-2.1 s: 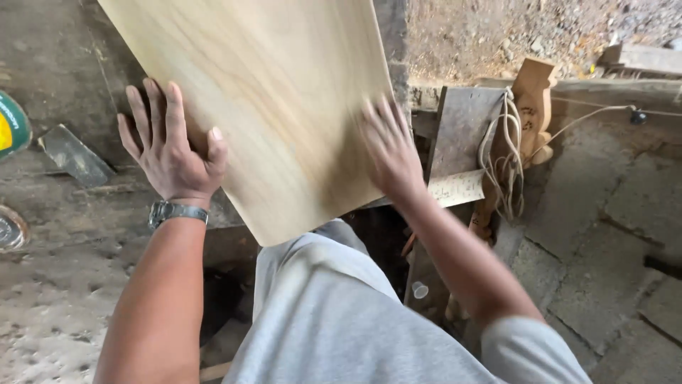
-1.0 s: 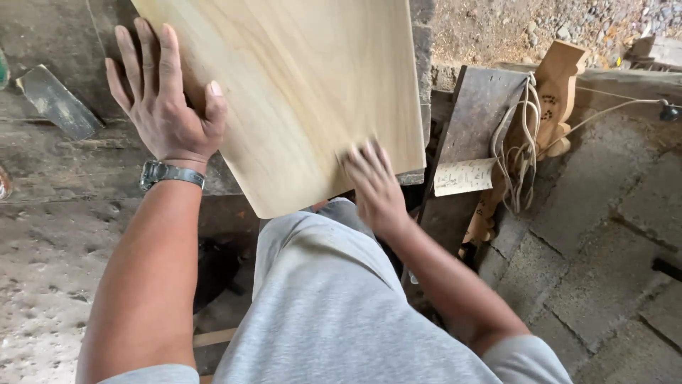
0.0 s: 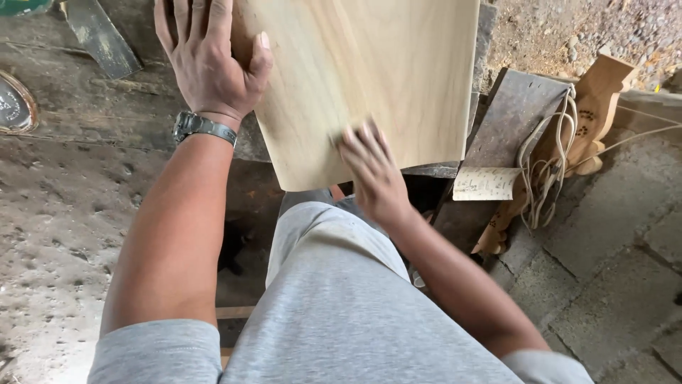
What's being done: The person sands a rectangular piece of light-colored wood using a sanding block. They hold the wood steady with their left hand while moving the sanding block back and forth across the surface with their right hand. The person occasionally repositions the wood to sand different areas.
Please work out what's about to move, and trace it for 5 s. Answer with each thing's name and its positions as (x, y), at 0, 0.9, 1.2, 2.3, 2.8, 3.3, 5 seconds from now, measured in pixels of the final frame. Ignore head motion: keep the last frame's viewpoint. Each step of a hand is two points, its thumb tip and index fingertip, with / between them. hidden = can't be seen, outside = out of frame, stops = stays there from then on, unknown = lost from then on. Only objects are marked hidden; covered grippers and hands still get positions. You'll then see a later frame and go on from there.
light-colored wooden board: (352, 59) (344, 16) (323, 21) (354, 87) (355, 100) (349, 115) hidden
reddish-brown sanding block: (355, 137) (509, 213) (518, 219) (489, 172) (489, 168) (439, 224) (481, 133)
left hand: (264, 32)/outside (431, 114)/(470, 43) (412, 188)/(461, 175) (380, 64)/(349, 24) (431, 153)/(424, 129) (422, 225)/(414, 229) unknown
right hand: (357, 160)/(339, 140) (521, 226)/(521, 212) (542, 225)/(536, 217) (472, 157)/(476, 161) (496, 162)/(491, 159) (428, 232)/(427, 215) (461, 109)/(472, 125)

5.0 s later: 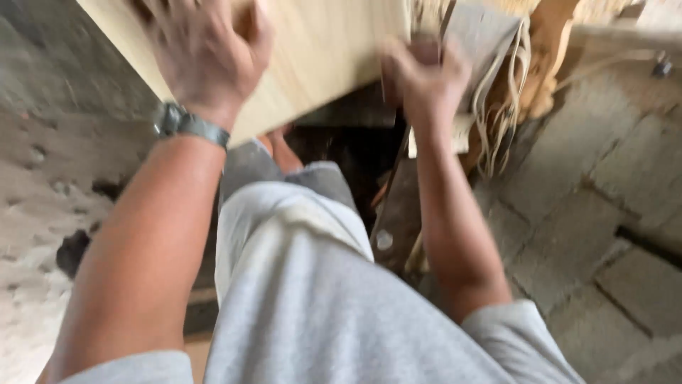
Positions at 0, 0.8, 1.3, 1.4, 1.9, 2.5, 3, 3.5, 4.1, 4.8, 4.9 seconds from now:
light-colored wooden board: hidden (280, 39) (279, 30) (282, 40) (280, 23) (267, 4) outside outside outside outside outside
reddish-brown sanding block: (413, 64) (396, 46) (400, 62) (401, 53) (409, 52) (432, 88) (481, 106) (426, 65) (426, 52) (435, 69) (468, 117)
right hand: (388, 34)/(402, 54) (369, 44)/(409, 38) (374, 52)/(417, 47) (371, 41)/(418, 40) (383, 42)/(421, 38) (416, 76)/(431, 77) (458, 87)/(475, 93) (397, 39)/(417, 47) (398, 38)/(416, 39) (411, 54)/(428, 57) (447, 94)/(453, 100)

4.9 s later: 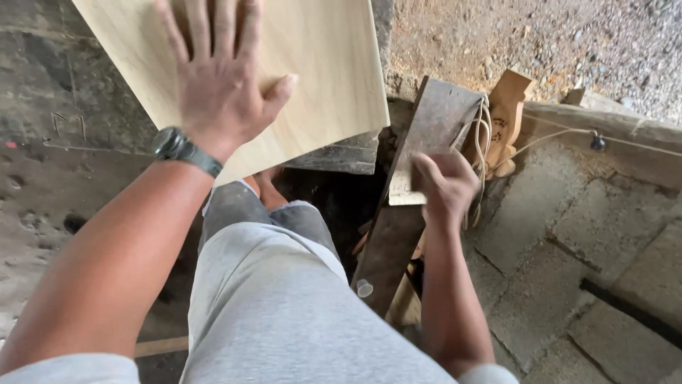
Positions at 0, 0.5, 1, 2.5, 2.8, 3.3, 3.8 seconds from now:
light-colored wooden board: (250, 62) (240, 60) (250, 61) (236, 36) (244, 41) (271, 51) (236, 12)
reddish-brown sanding block: (435, 169) (443, 178) (380, 131) (446, 216) (445, 228) (460, 234) (425, 220)
left hand: (299, 72)/outside (357, 240)/(378, 193) (243, 73)/outside (386, 239)/(414, 190) (311, 33)/outside (265, 113)/(250, 42) (263, 231)/(276, 171)
right hand: (416, 149)/(422, 154) (418, 161)/(437, 170) (355, 116)/(389, 129) (438, 198)/(444, 210) (443, 214)/(440, 219) (454, 218)/(454, 221) (421, 206)/(423, 211)

